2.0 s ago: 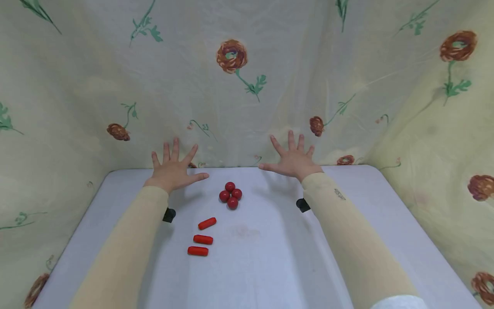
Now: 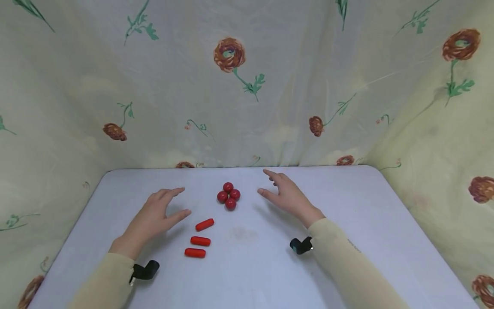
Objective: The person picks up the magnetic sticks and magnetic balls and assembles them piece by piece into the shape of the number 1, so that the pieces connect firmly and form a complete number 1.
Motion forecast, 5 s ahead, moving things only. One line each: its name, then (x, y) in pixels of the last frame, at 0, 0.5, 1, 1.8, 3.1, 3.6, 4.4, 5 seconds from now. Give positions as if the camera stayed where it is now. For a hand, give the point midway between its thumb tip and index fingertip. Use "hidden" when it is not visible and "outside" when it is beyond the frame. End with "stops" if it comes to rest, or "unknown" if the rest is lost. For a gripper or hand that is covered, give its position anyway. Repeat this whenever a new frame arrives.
red magnetic ball: (231, 203) (231, 203) (231, 203) (230, 203) (239, 205) (253, 205) (258, 207) (258, 207)
red magnetic stick: (195, 252) (195, 252) (195, 252) (195, 253) (195, 253) (195, 253) (195, 254) (209, 250)
left hand: (195, 198) (195, 219) (200, 238) (203, 248) (204, 248) (203, 248) (205, 250) (218, 247)
right hand: (265, 179) (258, 187) (250, 191) (237, 198) (243, 202) (257, 202) (264, 204) (263, 203)

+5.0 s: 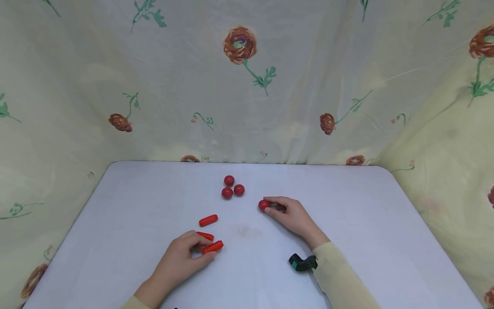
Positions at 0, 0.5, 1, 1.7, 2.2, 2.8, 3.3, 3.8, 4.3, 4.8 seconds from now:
red magnetic stick: (213, 247) (231, 244) (247, 229) (255, 219) stops
left hand: (222, 244) (239, 240) (254, 226) (261, 217) (261, 216) (262, 216) (262, 217) (263, 215) (250, 205) (231, 194)

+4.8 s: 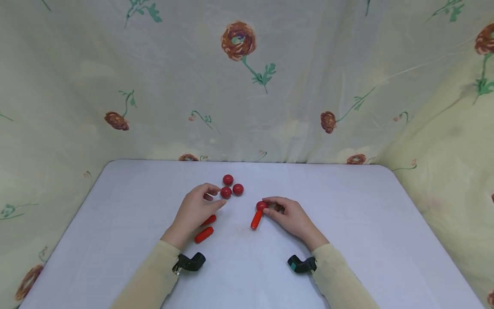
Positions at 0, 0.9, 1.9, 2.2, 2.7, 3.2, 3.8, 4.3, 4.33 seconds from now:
red magnetic ball: (225, 193) (226, 192) (220, 191) (219, 196) (221, 209) (223, 222) (235, 232) (237, 236) (237, 236)
left hand: (230, 194) (232, 188) (228, 189) (227, 193) (231, 206) (233, 217) (244, 226) (246, 230) (246, 230)

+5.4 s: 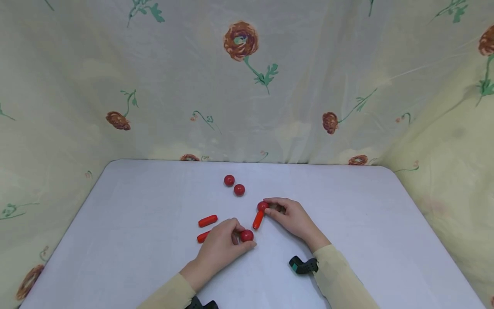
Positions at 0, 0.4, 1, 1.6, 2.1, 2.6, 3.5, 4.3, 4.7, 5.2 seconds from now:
red magnetic stick: (205, 237) (205, 237) (205, 237) (205, 237) (205, 237) (205, 237) (205, 237) (208, 235) (209, 236) (217, 239)
left hand: (256, 233) (257, 231) (259, 231) (258, 231) (258, 231) (255, 230) (217, 227) (215, 231) (217, 232) (225, 234)

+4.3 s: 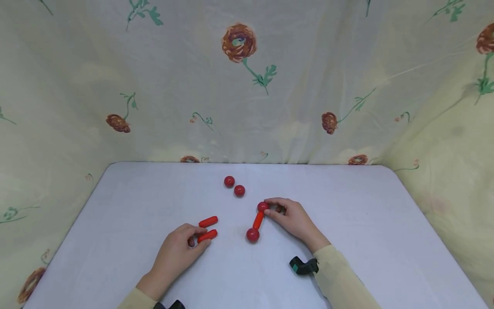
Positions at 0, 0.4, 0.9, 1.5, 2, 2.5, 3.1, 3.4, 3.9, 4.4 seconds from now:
red magnetic stick: (208, 236) (209, 237) (217, 239) (230, 245) (238, 248) (242, 247) stops
left hand: (216, 232) (217, 233) (225, 235) (239, 240) (246, 243) stops
right hand: (269, 204) (269, 204) (269, 203) (269, 203) (268, 203) (268, 203) (268, 203) (269, 203) (272, 204) (266, 219)

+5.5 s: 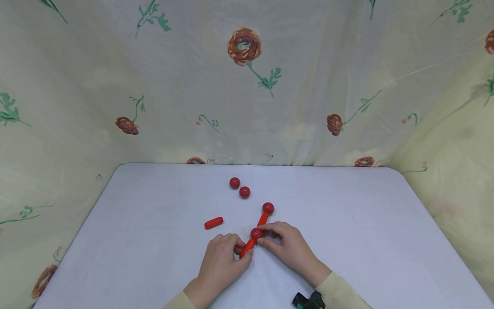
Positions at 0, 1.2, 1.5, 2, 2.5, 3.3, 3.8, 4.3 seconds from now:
red magnetic ball: (235, 183) (235, 183) (235, 183) (235, 183) (235, 183) (235, 183) (235, 183) (226, 177)
left hand: (255, 245) (254, 245) (255, 244) (236, 216) (231, 188) (239, 179) (241, 181) (234, 177)

